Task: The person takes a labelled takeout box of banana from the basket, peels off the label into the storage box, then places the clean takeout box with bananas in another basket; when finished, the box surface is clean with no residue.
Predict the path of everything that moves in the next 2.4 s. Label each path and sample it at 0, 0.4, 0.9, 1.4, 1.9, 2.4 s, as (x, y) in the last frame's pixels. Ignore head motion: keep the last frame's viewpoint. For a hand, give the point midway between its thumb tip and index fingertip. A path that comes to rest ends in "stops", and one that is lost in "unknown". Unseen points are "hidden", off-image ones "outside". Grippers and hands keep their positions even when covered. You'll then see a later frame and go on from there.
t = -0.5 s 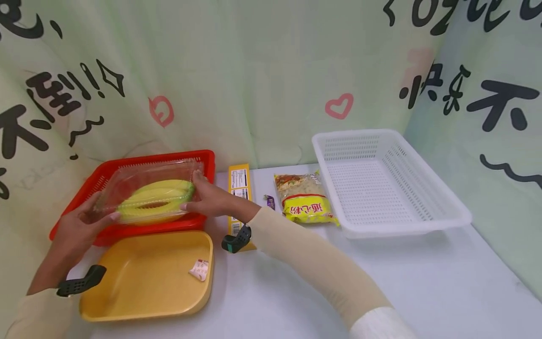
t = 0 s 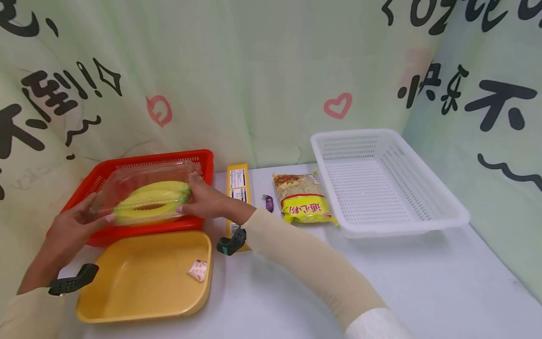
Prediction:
clear plastic takeout box of bananas: (149, 195) (151, 196) (151, 197) (155, 201) (156, 201) (160, 201)
left hand: (118, 202) (122, 203) (124, 204) (125, 206) (130, 198) (151, 190)
right hand: (193, 190) (192, 193) (193, 192) (193, 193) (195, 188) (218, 174)

